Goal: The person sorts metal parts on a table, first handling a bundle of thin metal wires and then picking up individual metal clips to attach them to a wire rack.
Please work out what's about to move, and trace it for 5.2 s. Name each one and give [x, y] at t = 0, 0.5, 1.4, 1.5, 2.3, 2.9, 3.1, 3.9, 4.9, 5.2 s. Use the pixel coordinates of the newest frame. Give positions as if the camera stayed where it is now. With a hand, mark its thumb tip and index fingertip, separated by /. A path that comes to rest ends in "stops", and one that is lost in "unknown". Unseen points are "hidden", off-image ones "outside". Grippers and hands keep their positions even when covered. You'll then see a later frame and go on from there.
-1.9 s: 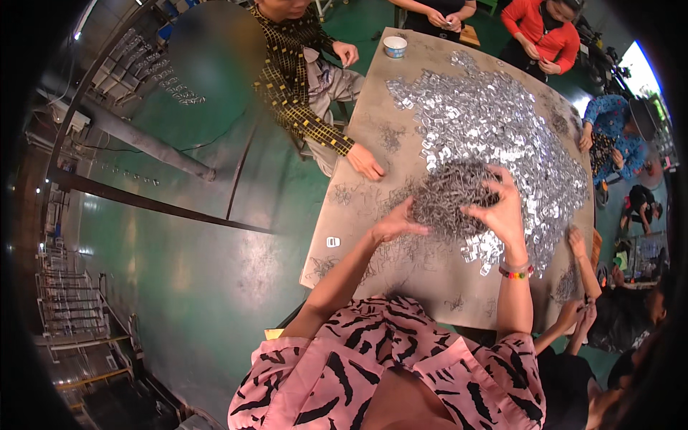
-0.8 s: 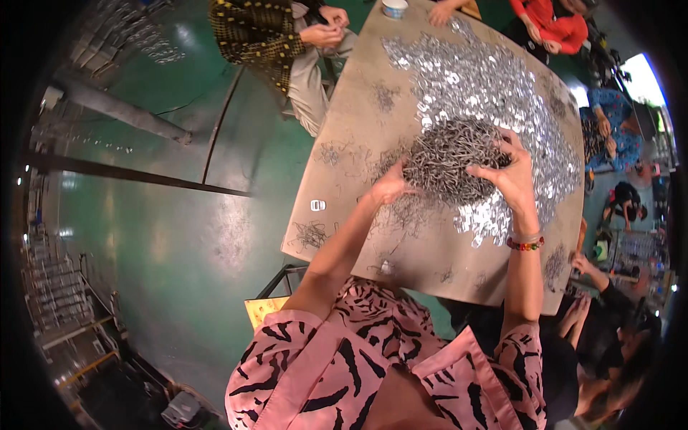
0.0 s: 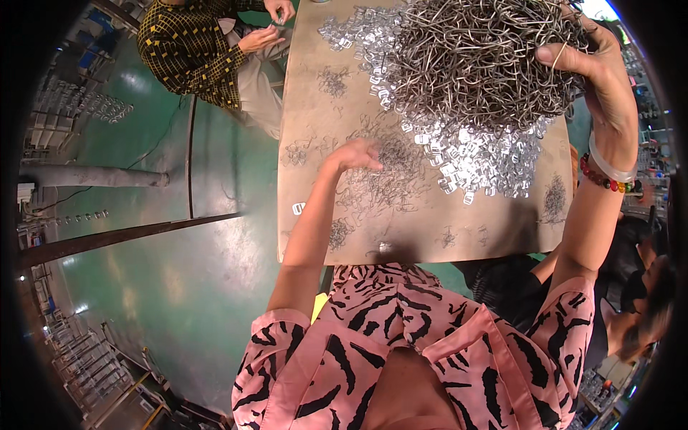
tangled bundle of metal wires: [486, 59] [443, 117] [437, 119] [442, 121] [466, 136] [443, 112] [450, 75] outside hidden hidden
left hand: [378, 169]/[378, 142] [414, 153]/[409, 123] [390, 160]/[387, 135] [380, 162]/[376, 141] [379, 165]/[377, 150] [358, 185]/[361, 171] [367, 198]/[366, 190] [369, 211]/[368, 195] [368, 207]/[369, 193] [364, 203]/[365, 187]
right hand: [548, 58]/[539, 21] [458, 125]/[470, 90] [435, 129]/[447, 92] [432, 131]/[442, 95] [432, 141]/[443, 104] [444, 125]/[453, 90] [474, 88]/[480, 55] outside [414, 20]/[407, 11] [419, 172]/[415, 164]

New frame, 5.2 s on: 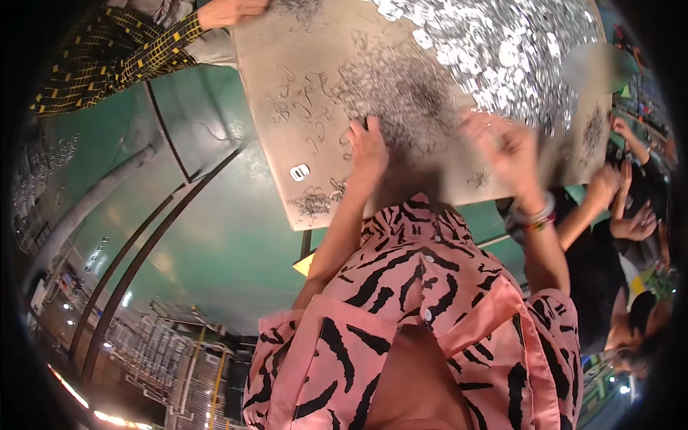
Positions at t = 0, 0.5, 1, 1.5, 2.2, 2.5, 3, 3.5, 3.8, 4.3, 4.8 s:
thin wire hook: hidden hidden hidden hidden hidden hidden hidden hidden hidden [382, 201] [402, 208]
left hand: [378, 145]/[377, 124] [369, 152]/[370, 142] [374, 179]/[377, 172] [397, 175]/[408, 169] [407, 172]/[418, 163] [403, 175]/[403, 168] [396, 164]/[394, 158] [407, 178]/[413, 175] [383, 200]/[388, 192] [381, 204]/[383, 195] [400, 209]/[399, 203]
right hand: [470, 136]/[462, 119] [417, 276]/[405, 262] [446, 255]/[432, 245] [384, 265]/[393, 254] [395, 252]/[396, 245] [408, 247]/[406, 242] [474, 216]/[476, 208] [475, 233]/[477, 225] [499, 234]/[502, 224] [521, 170]/[521, 160] [493, 97]/[499, 97]

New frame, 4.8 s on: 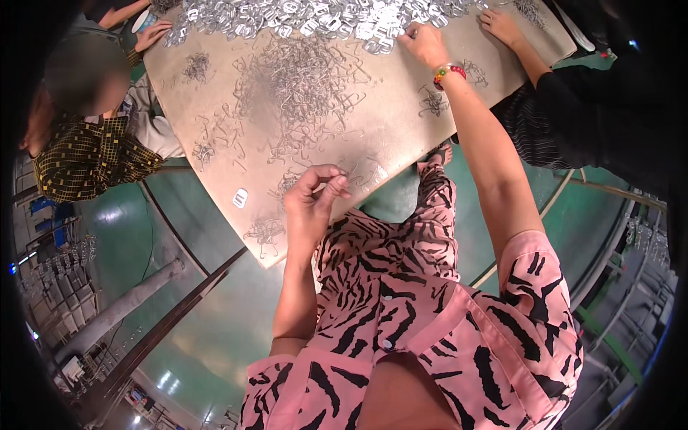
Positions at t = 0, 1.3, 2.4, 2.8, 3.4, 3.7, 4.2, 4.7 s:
silver metal clip: [410, 32] [417, 205] [403, 204] hidden hidden hidden hidden hidden
silver metal clip: hidden hidden hidden [441, 79] [428, 179] [434, 191] [438, 195] [443, 190]
thin wire hook: [346, 177] [412, 199] hidden hidden hidden hidden hidden hidden
left hand: [344, 180]/[341, 174] [412, 206]/[411, 201] [396, 206]/[396, 204] [407, 181]/[409, 176] [419, 201]/[416, 192] [348, 137]/[346, 132] [363, 133]/[361, 127] [435, 199]/[433, 192]
right hand: [402, 35]/[412, 33] [420, 211]/[421, 194] [401, 45]/[394, 36] [451, 84]/[445, 68] [439, 186]/[441, 173] [443, 196]/[445, 183] stops

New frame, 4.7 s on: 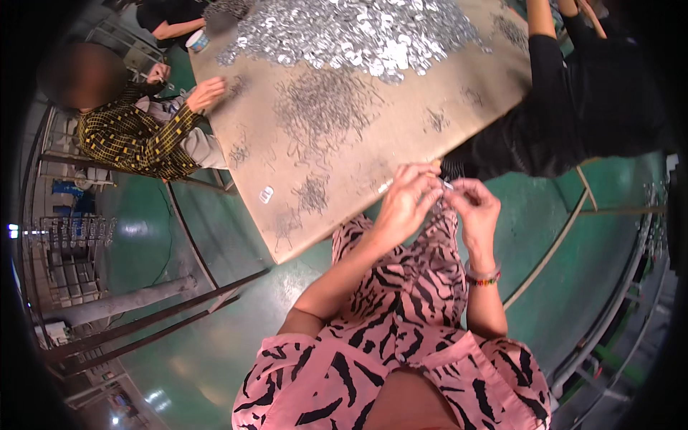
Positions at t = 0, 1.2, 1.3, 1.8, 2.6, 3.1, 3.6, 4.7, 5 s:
silver metal clip: hidden [425, 125] [431, 148] [438, 183] [436, 190] [435, 194] [432, 182] hidden hidden
silver metal clip: hidden hidden hidden hidden hidden hidden hidden [423, 128] [438, 166]
left hand: [438, 191]/[436, 185] [419, 182]/[419, 177] [424, 183]/[423, 175] [417, 193]/[411, 179] [335, 153]/[333, 148] [426, 199]/[422, 191] [421, 185]/[420, 178] [416, 185]/[417, 176] [431, 188]/[429, 184]
right hand: [448, 193]/[451, 185] [435, 124]/[429, 114] [440, 155]/[436, 140] [447, 186]/[448, 175] unknown

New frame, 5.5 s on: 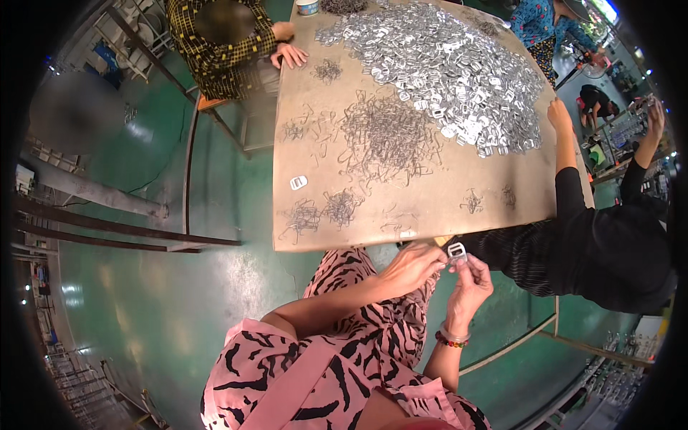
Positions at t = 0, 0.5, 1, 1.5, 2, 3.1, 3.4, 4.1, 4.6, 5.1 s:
silver metal clip: [457, 252] [441, 263] [421, 263] [427, 261] hidden hidden hidden hidden hidden hidden
silver metal clip: hidden hidden hidden hidden hidden [465, 246] [456, 244] [461, 256] [473, 257] [469, 256]
left hand: [441, 266]/[440, 260] [390, 187]/[390, 182] [418, 229]/[417, 226] [427, 253]/[427, 251] [432, 275]/[433, 271] [452, 256]/[451, 249] [444, 259]/[443, 255] [444, 267]/[443, 262] [450, 276]/[448, 270] [446, 274]/[445, 268]
right hand: [461, 260]/[467, 255] [444, 271]/[449, 266] [424, 270]/[428, 264] [426, 267]/[428, 260] [484, 170]/[482, 165] [466, 255]/[471, 244] [459, 253]/[463, 243] [467, 264]/[473, 254] [477, 268]/[484, 257] [474, 266]/[479, 255]

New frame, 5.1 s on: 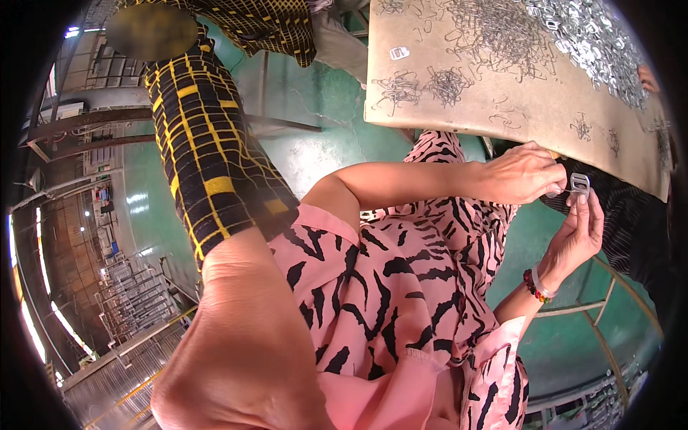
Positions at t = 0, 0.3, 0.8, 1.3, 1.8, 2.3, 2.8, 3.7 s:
silver metal clip: [579, 184] [578, 181] [587, 186] [587, 193] [568, 197] [553, 219] hidden hidden
silver metal clip: hidden hidden hidden hidden hidden hidden [615, 105] [588, 204]
left hand: [556, 194]/[556, 187] [555, 189]/[558, 184] [507, 101]/[511, 94] [466, 77]/[465, 74] [498, 59]/[496, 57] [544, 222]/[549, 217] [539, 224]/[541, 219] [571, 206]/[571, 197]
right hand: [582, 197]/[589, 188] [581, 195]/[589, 188] [589, 200]/[598, 192] [590, 206]/[598, 198] [572, 208]/[581, 204] [546, 218]/[555, 215] [610, 133]/[609, 122] [587, 216]/[594, 209]

